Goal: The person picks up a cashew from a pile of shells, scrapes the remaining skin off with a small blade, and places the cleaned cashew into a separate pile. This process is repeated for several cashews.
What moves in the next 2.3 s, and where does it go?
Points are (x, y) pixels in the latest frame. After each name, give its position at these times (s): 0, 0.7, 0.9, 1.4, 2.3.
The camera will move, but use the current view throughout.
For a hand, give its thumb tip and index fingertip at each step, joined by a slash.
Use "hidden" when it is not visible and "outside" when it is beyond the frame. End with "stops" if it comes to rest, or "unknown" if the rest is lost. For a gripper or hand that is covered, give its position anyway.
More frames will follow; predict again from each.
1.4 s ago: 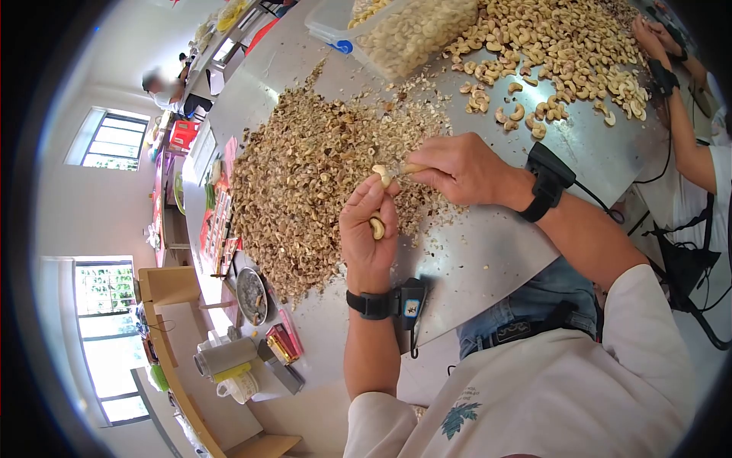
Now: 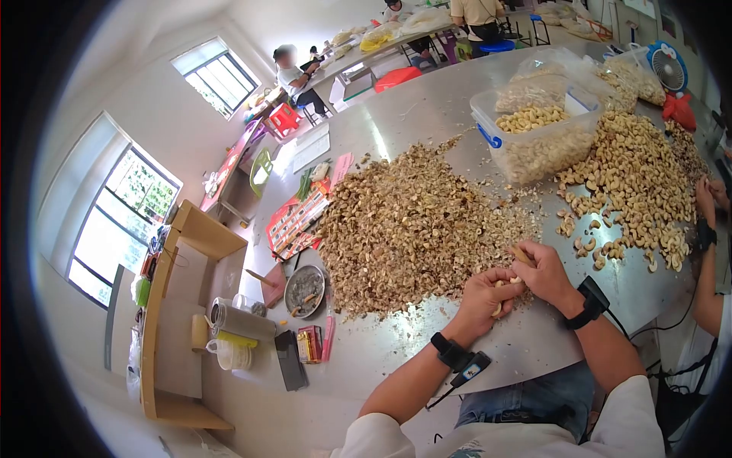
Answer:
small wooden-handled blade: (522, 256) (524, 239) stops
pale cashew: (515, 281) (500, 261) (496, 255) (490, 250) (488, 249)
curved cashew: (498, 309) (484, 299) (481, 296) (478, 294) (476, 291)
left hand: (518, 286)/(517, 278) (496, 262)/(501, 266) (490, 260)/(496, 262) (484, 255)/(491, 257) (484, 256)/(490, 254)
right hand: (520, 265)/(518, 257) (524, 243)/(521, 250) (524, 244)/(520, 249) (528, 245)/(528, 245) (526, 245)/(528, 244)

